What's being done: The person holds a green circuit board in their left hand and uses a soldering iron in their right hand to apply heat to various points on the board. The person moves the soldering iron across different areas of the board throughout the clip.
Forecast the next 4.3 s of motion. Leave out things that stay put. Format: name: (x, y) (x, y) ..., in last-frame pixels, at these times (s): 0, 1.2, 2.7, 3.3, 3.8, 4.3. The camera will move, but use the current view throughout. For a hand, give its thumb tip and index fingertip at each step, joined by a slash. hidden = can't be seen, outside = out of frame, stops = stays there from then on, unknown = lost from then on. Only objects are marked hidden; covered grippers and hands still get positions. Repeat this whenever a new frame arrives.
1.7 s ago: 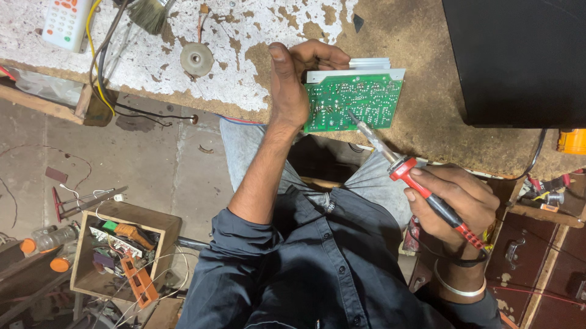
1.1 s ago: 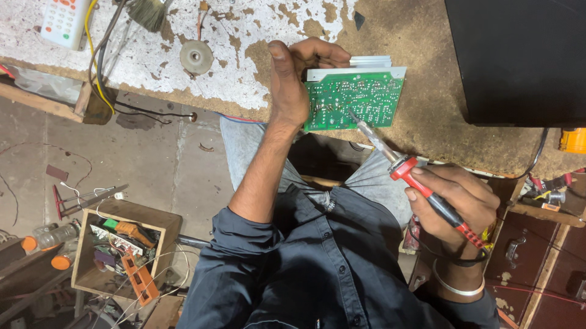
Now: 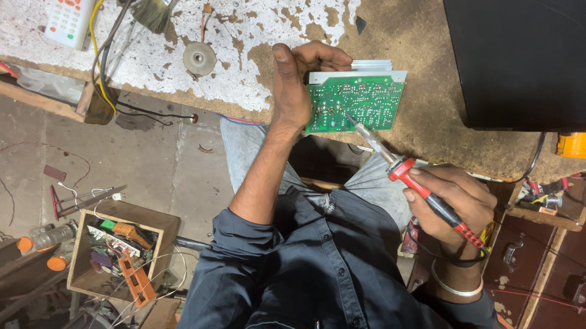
red and black soldering iron: (413, 181) (414, 179) (407, 183) (406, 182) (408, 180) (431, 174)
right hand: (406, 189)/(415, 170) (409, 189)/(416, 170) (400, 190)/(405, 178) (399, 189)/(406, 174) (403, 190)/(409, 171) (423, 182)/(437, 166)

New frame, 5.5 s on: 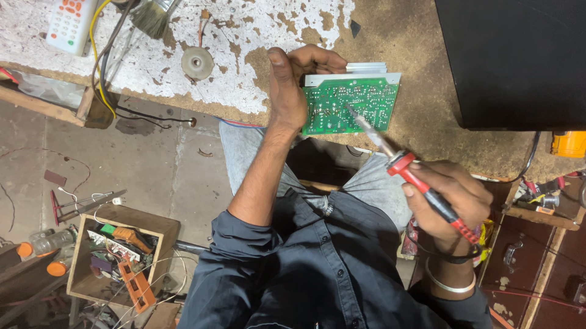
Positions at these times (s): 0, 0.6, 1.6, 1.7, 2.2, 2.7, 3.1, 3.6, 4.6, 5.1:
red and black soldering iron: (411, 173) (402, 168) (406, 171) (399, 172) (393, 171) (394, 175) (391, 175) (384, 168) stops
right hand: (404, 181)/(418, 164) (395, 175)/(407, 159) (396, 180)/(408, 160) (392, 181)/(402, 161) (388, 180)/(395, 161) (385, 183)/(393, 165) (385, 182)/(392, 164) (378, 175)/(384, 158) stops

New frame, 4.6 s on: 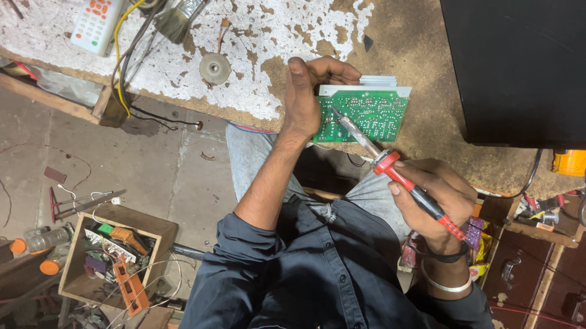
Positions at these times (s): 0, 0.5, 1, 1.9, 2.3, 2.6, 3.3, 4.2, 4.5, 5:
red and black soldering iron: (397, 174) (396, 174) (396, 174) (400, 166) (402, 164) (404, 162) (402, 165) (398, 172) (395, 175) (395, 170)
right hand: (389, 182)/(400, 164) (390, 182)/(398, 165) (388, 181)/(397, 165) (395, 175)/(405, 159) (400, 171)/(408, 156) (404, 169)/(409, 155) (399, 171)/(408, 156) (390, 181)/(403, 163) (387, 183)/(398, 167) (390, 179)/(401, 161)

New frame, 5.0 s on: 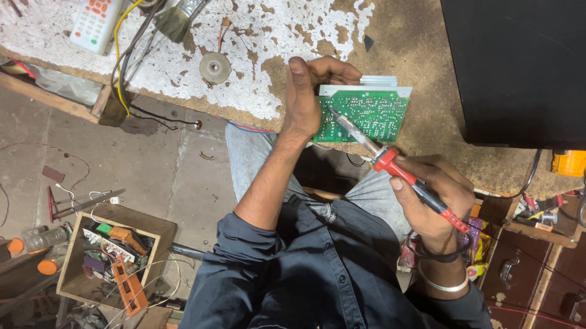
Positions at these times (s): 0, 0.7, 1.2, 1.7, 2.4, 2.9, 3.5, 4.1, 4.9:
green circuit board with metal heatsink: (361, 111) (360, 112) (352, 111) (357, 110) (361, 109) (363, 98) (356, 94) (361, 119) (356, 92)
red and black soldering iron: (396, 169) (417, 145) (388, 120) (405, 118) (488, 114) (510, 146) (502, 143) (495, 146) (490, 145)
left hand: (293, 68)/(355, 78) (293, 71)/(354, 78) (288, 68)/(351, 77) (285, 65)/(353, 75) (302, 78)/(340, 57) (335, 118)/(337, 107) (329, 128)/(332, 97) (350, 157)/(324, 106) (377, 102)/(359, 63)
right hand: (392, 178)/(403, 160) (412, 146)/(414, 133) (389, 135)/(380, 114) (399, 138)/(391, 115) (470, 123)/(474, 96) (495, 149)/(511, 129) (490, 147)/(504, 133) (487, 152)/(501, 132) (482, 147)/(491, 136)

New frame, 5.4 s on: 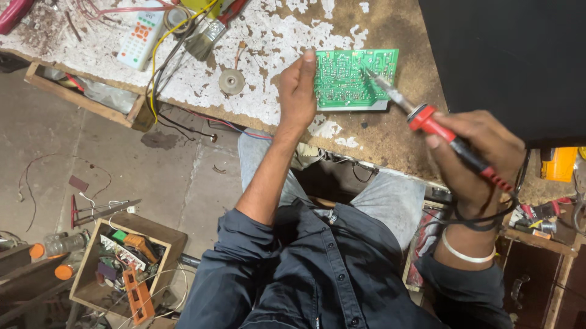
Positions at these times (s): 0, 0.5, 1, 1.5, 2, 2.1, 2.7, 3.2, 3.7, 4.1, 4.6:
red and black soldering iron: (435, 129) (423, 129) (410, 128) (396, 133) (395, 134) (394, 132) (395, 134) (390, 137) (391, 136) (393, 136) (387, 138)
right hand: (431, 133)/(441, 119) (416, 134)/(427, 119) (402, 132)/(413, 122) (389, 140)/(398, 126) (388, 141)/(395, 126) (388, 142)/(394, 125) (387, 143)/(396, 128) (383, 144)/(390, 128) (382, 145)/(395, 128) (383, 146)/(396, 128) (377, 148)/(390, 131)

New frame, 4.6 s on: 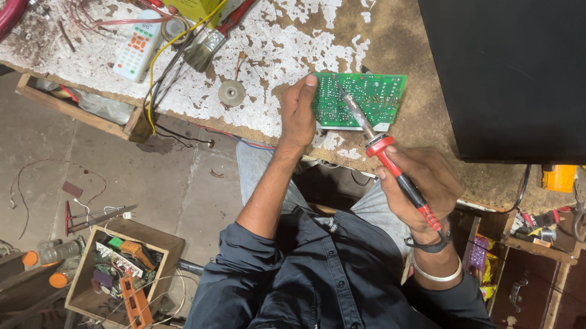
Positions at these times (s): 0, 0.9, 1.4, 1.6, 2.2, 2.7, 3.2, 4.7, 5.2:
red and black soldering iron: (388, 157) (387, 161) (386, 161) (387, 162) (387, 161) (388, 161) (388, 163) (396, 161) (417, 157)
left hand: (311, 76)/(331, 80) (309, 78)/(330, 78) (311, 78)/(331, 79) (310, 79)/(331, 78) (310, 79)/(330, 81) (310, 79)/(329, 81) (313, 75)/(327, 96) (311, 79)/(331, 80) (310, 79)/(331, 80)
right hand: (379, 166)/(392, 151) (375, 167)/(387, 153) (378, 168)/(388, 154) (377, 171)/(389, 157) (379, 169)/(389, 157) (379, 168)/(388, 156) (381, 174)/(389, 158) (386, 172)/(398, 160) (408, 164)/(420, 154)

